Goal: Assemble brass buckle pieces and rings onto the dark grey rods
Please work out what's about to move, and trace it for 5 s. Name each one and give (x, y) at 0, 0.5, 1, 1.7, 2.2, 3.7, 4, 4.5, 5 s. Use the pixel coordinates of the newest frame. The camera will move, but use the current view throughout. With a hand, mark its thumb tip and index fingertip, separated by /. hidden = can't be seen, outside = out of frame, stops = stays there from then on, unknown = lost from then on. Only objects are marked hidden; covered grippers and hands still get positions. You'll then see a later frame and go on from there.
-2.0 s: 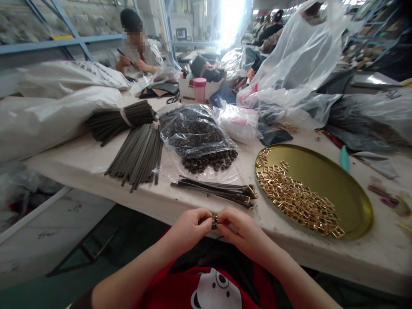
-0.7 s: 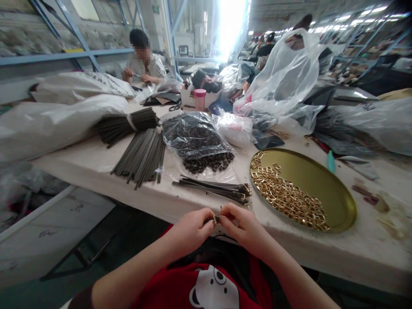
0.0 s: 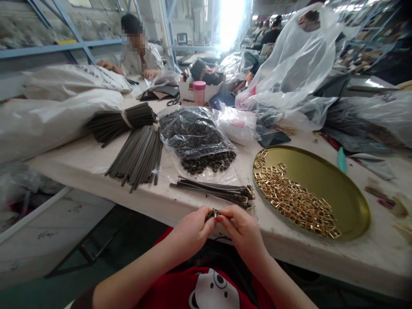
dark grey strap rod: (210, 215) (213, 213) (219, 225) (210, 203) (207, 187) (207, 217) (209, 212) (215, 216) (217, 226)
brass buckle: (215, 213) (215, 210) (223, 222) hidden hidden (214, 214) (218, 210) (228, 210) (230, 222)
small dark keeper ring: hidden hidden hidden hidden (217, 170) hidden hidden (217, 215) (218, 227)
left hand: (215, 219)/(215, 222) (209, 213)/(211, 222) (220, 232)/(223, 213) (210, 203)/(207, 210) (206, 188)/(205, 193) (205, 223)/(208, 192) (207, 216)/(212, 195) (217, 218)/(216, 221) (219, 230)/(218, 231)
right hand: (221, 217)/(218, 218) (221, 212)/(216, 213) (225, 217)/(227, 212) (224, 169)/(223, 169) (218, 172)/(216, 171) (208, 222)/(207, 215) (216, 214)/(217, 211) (219, 209)/(219, 213) (223, 222)/(224, 223)

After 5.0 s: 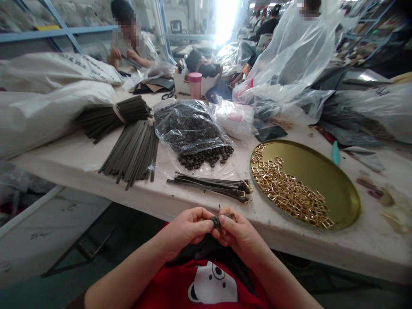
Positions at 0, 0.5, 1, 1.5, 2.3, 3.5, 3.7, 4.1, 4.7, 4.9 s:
dark grey strap rod: (215, 221) (216, 231) (216, 221) (218, 214) (220, 234) hidden hidden hidden hidden hidden
brass buckle: (229, 216) (231, 224) (233, 217) (234, 217) (233, 242) hidden hidden hidden hidden hidden
small dark keeper ring: (216, 222) (218, 231) (217, 220) (219, 214) hidden hidden hidden hidden hidden hidden
dark grey strap rod: hidden hidden hidden hidden hidden hidden hidden (219, 206) (178, 210) (177, 206)
left hand: (217, 225)/(216, 226) (219, 232)/(215, 234) (212, 221)/(208, 221) (218, 217)/(216, 220) (220, 241)/(216, 243) (151, 151)/(147, 150) (145, 145)/(146, 144) (203, 224)/(205, 226) (190, 198)/(196, 193) (188, 193)/(195, 188)
right hand: (221, 217)/(222, 218) (222, 227)/(227, 232) (220, 216)/(223, 219) (222, 213)/(225, 215) (221, 238)/(215, 231) (238, 188)/(239, 180) (242, 188)/(242, 179) (241, 188)/(235, 190) (209, 166)/(210, 167) (210, 163)/(209, 166)

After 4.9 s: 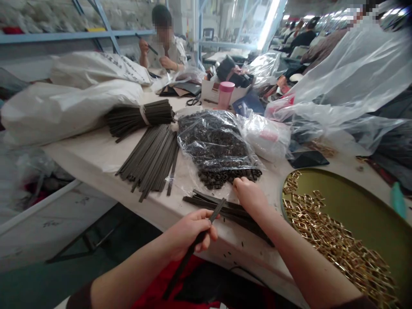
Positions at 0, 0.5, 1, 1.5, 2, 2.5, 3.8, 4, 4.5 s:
dark grey strap rod: (198, 240) (209, 262) (238, 290) (220, 295) (235, 255) (241, 242) (240, 277) (233, 269) (235, 239)
small dark keeper ring: hidden (256, 230) hidden hidden hidden hidden hidden hidden (252, 247)
left hand: (212, 227)/(220, 220) (235, 234)/(242, 237) (269, 305)/(258, 278) (252, 293)/(247, 279) (257, 255)/(246, 252) (244, 243)/(243, 243) (239, 288)/(245, 284) (235, 277)/(243, 275) (234, 245)/(234, 254)
right hand: (236, 186)/(234, 189) (257, 219)/(246, 218) (260, 257)/(265, 272) (265, 255)/(273, 272) (255, 238)/(260, 254) (253, 235)/(254, 240) (264, 267)/(256, 283) (256, 260)/(252, 275) (253, 239)/(244, 237)

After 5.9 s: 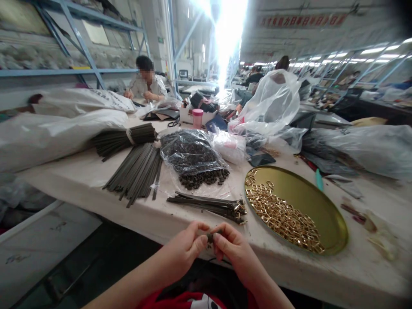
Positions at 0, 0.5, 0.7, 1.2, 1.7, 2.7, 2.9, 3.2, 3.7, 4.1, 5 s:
dark grey strap rod: (209, 238) (206, 208) (203, 199) (207, 199) (209, 202) (202, 209) (204, 206) (203, 208) (202, 218) (209, 225) (207, 227)
brass buckle: hidden hidden hidden hidden (240, 182) (209, 215) (209, 215) (210, 214) (210, 220) (212, 222) (215, 227)
left hand: (209, 236)/(213, 235) (205, 212)/(205, 225) (202, 201)/(203, 211) (207, 199)/(207, 211) (210, 205)/(211, 215) (207, 213)/(202, 219) (208, 212)/(202, 218) (207, 214)/(201, 221) (206, 221)/(204, 228) (203, 232)/(204, 236) (212, 231)/(206, 240)
right hand: (212, 235)/(211, 239) (222, 191)/(220, 203) (230, 175)/(230, 177) (249, 180)/(250, 180) (242, 184)/(244, 189) (207, 220)/(209, 221) (209, 216)/(210, 217) (215, 210)/(212, 209) (213, 218)/(210, 215) (210, 231)/(208, 227) (214, 228)/(212, 226)

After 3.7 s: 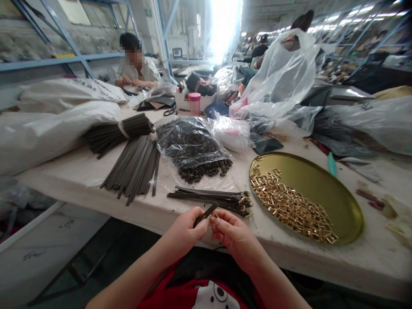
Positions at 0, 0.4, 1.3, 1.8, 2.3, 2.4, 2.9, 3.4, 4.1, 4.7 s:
dark grey strap rod: (203, 217) (211, 225) (208, 227) (208, 220) (216, 214) (218, 214) (219, 218) (219, 225) stops
brass buckle: (212, 220) (213, 222) (217, 228) (215, 224) (213, 220) (215, 218) (214, 226) (213, 232) stops
left hand: (207, 221)/(205, 228) (205, 233)/(205, 236) (214, 232)/(208, 241) (215, 224)/(212, 230) (212, 219)/(214, 227) (213, 221)/(214, 230) (214, 227)/(216, 233) (212, 233)/(212, 238) (211, 234)/(211, 240) (215, 232)/(214, 238)
right hand: (215, 219)/(212, 214) (212, 235)/(209, 229) (216, 230)/(214, 227) (216, 220)/(213, 213) (217, 216)/(215, 211) (219, 216)/(217, 213) (215, 222)/(216, 223) (216, 231)/(216, 227) (216, 227)/(219, 230) (217, 227)/(223, 232)

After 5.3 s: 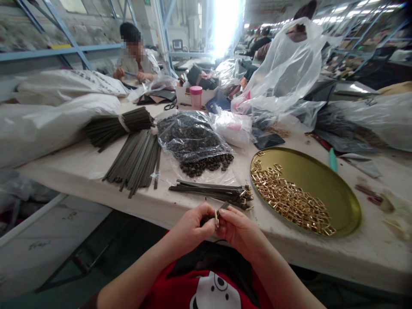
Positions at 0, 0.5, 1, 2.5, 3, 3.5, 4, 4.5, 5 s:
dark grey strap rod: (219, 212) (222, 209) (213, 217) (223, 205) (225, 208) (225, 210) (221, 216) (224, 225) (223, 221)
brass buckle: (216, 219) (217, 213) (224, 216) hidden hidden (217, 211) (216, 218) (222, 227) (221, 221)
left hand: (215, 221)/(218, 225) (220, 213)/(220, 217) (216, 220)/(220, 225) (219, 212)/(215, 219) (217, 214)/(213, 220) (220, 214)/(215, 216) (220, 217)/(212, 221) (227, 225)/(220, 228) (222, 220)/(219, 223)
right hand: (219, 211)/(221, 215) (221, 209)/(223, 212) (225, 211)/(225, 215) (224, 207)/(223, 210) (222, 211)/(222, 210) (222, 213)/(223, 215) (226, 215)/(219, 215) (225, 223)/(226, 227) (224, 222)/(228, 220)

